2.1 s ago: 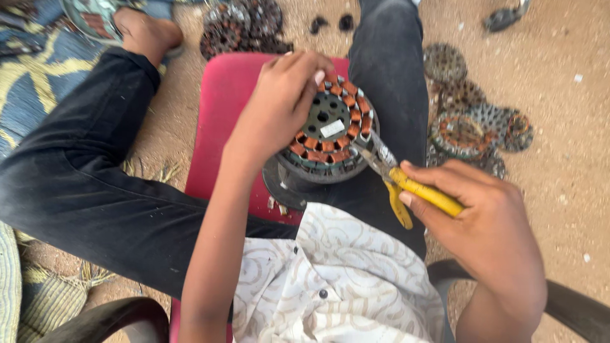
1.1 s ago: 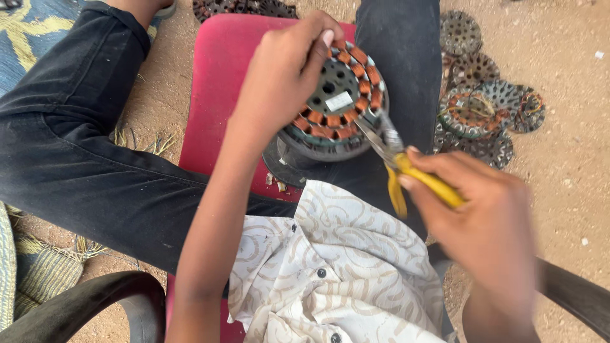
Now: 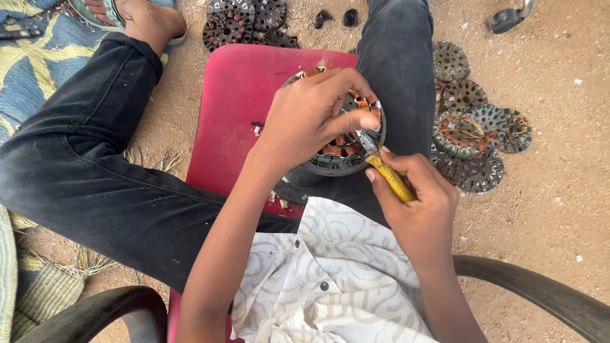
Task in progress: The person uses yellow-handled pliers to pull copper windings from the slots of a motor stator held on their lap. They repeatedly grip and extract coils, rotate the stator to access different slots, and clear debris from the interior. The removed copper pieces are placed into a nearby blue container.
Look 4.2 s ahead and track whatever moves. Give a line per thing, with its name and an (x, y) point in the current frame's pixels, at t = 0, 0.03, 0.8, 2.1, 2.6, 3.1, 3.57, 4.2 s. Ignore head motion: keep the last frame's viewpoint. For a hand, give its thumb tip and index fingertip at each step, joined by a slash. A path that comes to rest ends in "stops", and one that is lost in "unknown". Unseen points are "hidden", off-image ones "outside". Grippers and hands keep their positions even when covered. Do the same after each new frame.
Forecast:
yellow-handled pliers: (383, 168) (383, 168) (382, 162) (422, 180) (415, 182) (425, 173) (426, 153) (416, 162)
motor stator with copper windings and white label: (332, 114) (332, 114) (332, 114) (346, 97) (340, 101) (351, 103) (342, 98) (340, 103)
left hand: (377, 119)/(361, 98) (373, 112)/(361, 97) (373, 107)/(363, 93) (363, 56)/(343, 54) (357, 71)/(345, 69) (359, 72)/(344, 81) (363, 23)/(340, 44) (360, 54)/(345, 53)
right hand: (372, 173)/(383, 159) (371, 174)/(383, 159) (373, 167)/(381, 152) (422, 193)/(426, 166) (410, 188)/(416, 167) (424, 180)/(431, 160) (424, 166)/(433, 145) (403, 181)/(412, 162)

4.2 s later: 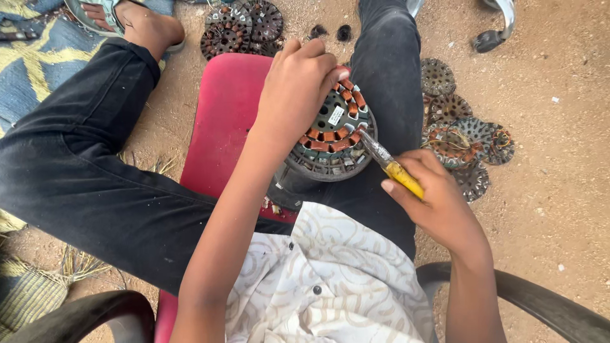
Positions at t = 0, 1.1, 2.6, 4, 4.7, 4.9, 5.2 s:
yellow-handled pliers: (393, 168) (372, 159) (395, 168) (375, 189) (375, 187) (366, 184) (367, 179)
motor stator with copper windings and white label: (324, 111) (314, 103) (330, 108) stops
handful of copper coils: hidden hidden hidden (312, 80) (292, 191) (283, 186) (270, 181)
left hand: (343, 70)/(330, 68) (333, 78)/(325, 71) (350, 83)/(340, 77) (365, 60)/(330, 87) (320, 179)/(316, 166) (315, 171)/(311, 156) (300, 171)/(293, 166)
right hand: (380, 184)/(389, 168) (363, 171)/(374, 158) (386, 186)/(405, 179) (395, 200)/(373, 183) (386, 198)/(369, 187) (379, 197)/(362, 184) (372, 189)/(361, 182)

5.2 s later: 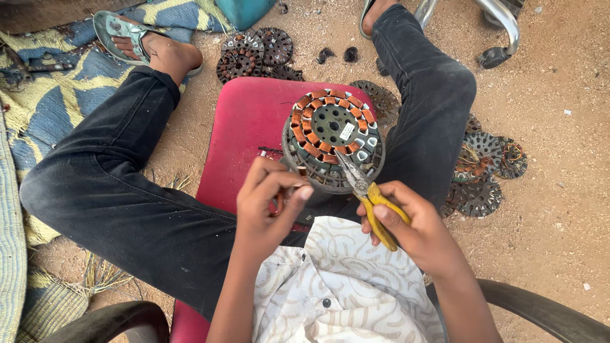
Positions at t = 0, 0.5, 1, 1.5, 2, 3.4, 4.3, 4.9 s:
yellow-handled pliers: (372, 197) (398, 192) (398, 181) (374, 171) (386, 170) (376, 195) (373, 194) (379, 187)
handful of copper coils: (280, 199) (306, 143) (331, 88) (331, 97) (310, 77) hidden hidden hidden
left hand: (308, 190)/(301, 185) (282, 92)/(283, 110) (362, 97)/(329, 89) (348, 102)/(342, 92) (331, 61)/(336, 81) (274, 92)/(267, 77) (296, 78)/(288, 93) (325, 96)/(307, 105)
right hand: (376, 207)/(367, 200) (398, 209)/(399, 193) (405, 193)/(405, 169) (372, 178)/(378, 163) (369, 177)/(375, 175) (378, 208)/(380, 183) (380, 204)/(379, 183) (388, 200)/(388, 176)

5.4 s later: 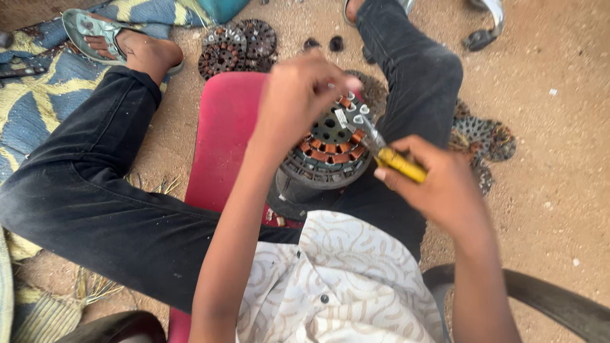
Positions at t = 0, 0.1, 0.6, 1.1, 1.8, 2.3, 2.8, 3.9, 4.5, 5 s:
yellow-handled pliers: (389, 156) (389, 161) (400, 172) (405, 190) (379, 172) (393, 177) (399, 186) (376, 174) (386, 205) (380, 165)
handful of copper coils: hidden hidden (359, 101) hidden hidden hidden (334, 96) hidden (320, 71) (321, 74)
left hand: (358, 89)/(345, 83) (380, 118)/(371, 103) (377, 118)/(357, 107) (353, 98)/(357, 95) (384, 121)/(367, 116) (391, 178)/(373, 140) (368, 100)/(342, 95) (370, 98)/(354, 100) (355, 69)/(335, 69) (352, 96)/(337, 93)
right hand: (381, 172)/(392, 154) (376, 173)/(391, 153) (394, 181)/(401, 169) (407, 203)/(408, 173) (368, 176)/(377, 166) (379, 187)/(386, 178) (404, 201)/(400, 168) (366, 181)/(381, 166) (389, 221)/(391, 196) (369, 175)/(384, 157)

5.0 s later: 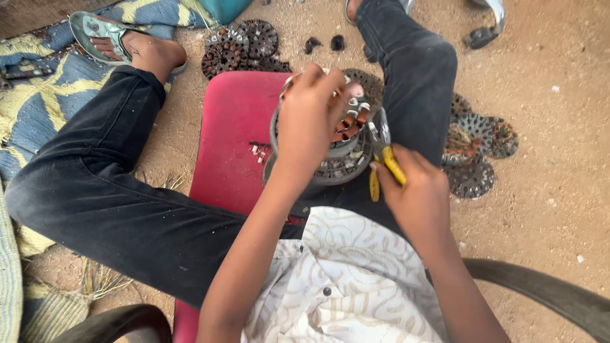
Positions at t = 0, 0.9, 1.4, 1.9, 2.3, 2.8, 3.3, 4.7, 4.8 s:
yellow-handled pliers: (384, 156) (384, 159) (389, 181) (396, 175) (396, 154) (394, 145) (374, 179) (389, 169) (387, 171)
handful of copper coils: (325, 66) (326, 71) (362, 140) (328, 60) (333, 68) (335, 65) (335, 111) (335, 72) (330, 70)
left hand: (356, 87)/(341, 84) (341, 71)/(324, 66) (385, 166)/(394, 140) (344, 62)/(341, 56) (348, 77)/(344, 73) (360, 62)/(347, 64) (366, 81)/(347, 110) (360, 74)/(334, 80) (356, 69)/(333, 76)
right hand: (373, 166)/(387, 148) (375, 164)/(384, 141) (378, 181)/(384, 168) (406, 184)/(401, 158) (402, 156)/(398, 142) (380, 148)/(390, 150) (364, 193)/(377, 170) (394, 178)/(398, 159) (384, 173)/(389, 156)

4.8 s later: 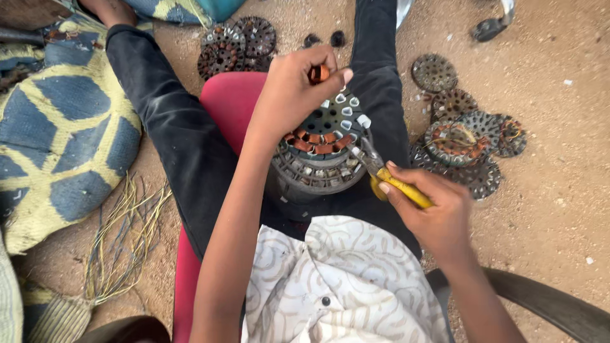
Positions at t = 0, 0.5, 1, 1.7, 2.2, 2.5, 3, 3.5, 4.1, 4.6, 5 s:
yellow-handled pliers: (385, 178) (393, 161) (402, 178) (397, 200) (423, 178) (390, 188) (389, 212) stops
handful of copper coils: (320, 73) (332, 85) (323, 77) (318, 145) (311, 145) (307, 149) (311, 156) (310, 159) (309, 167) (338, 176) hidden
left hand: (349, 72)/(324, 81) (364, 87)/(333, 88) (358, 74)/(332, 85) (333, 123)/(342, 131) (322, 119)/(327, 137) (319, 123)/(321, 139) (323, 129)/(326, 148) (317, 128)/(322, 147) (275, 133)/(309, 148) (303, 145)/(341, 123) (396, 141)/(360, 94)
right hand: (381, 183)/(385, 166) (368, 174)/(381, 159) (376, 181)/(388, 174) (396, 203)/(404, 190) (407, 185)/(422, 172) (383, 194)/(397, 178) (423, 179)/(425, 178) (404, 175)/(422, 171) (475, 157)/(471, 146) (378, 185)/(368, 144) (379, 151)/(363, 149)

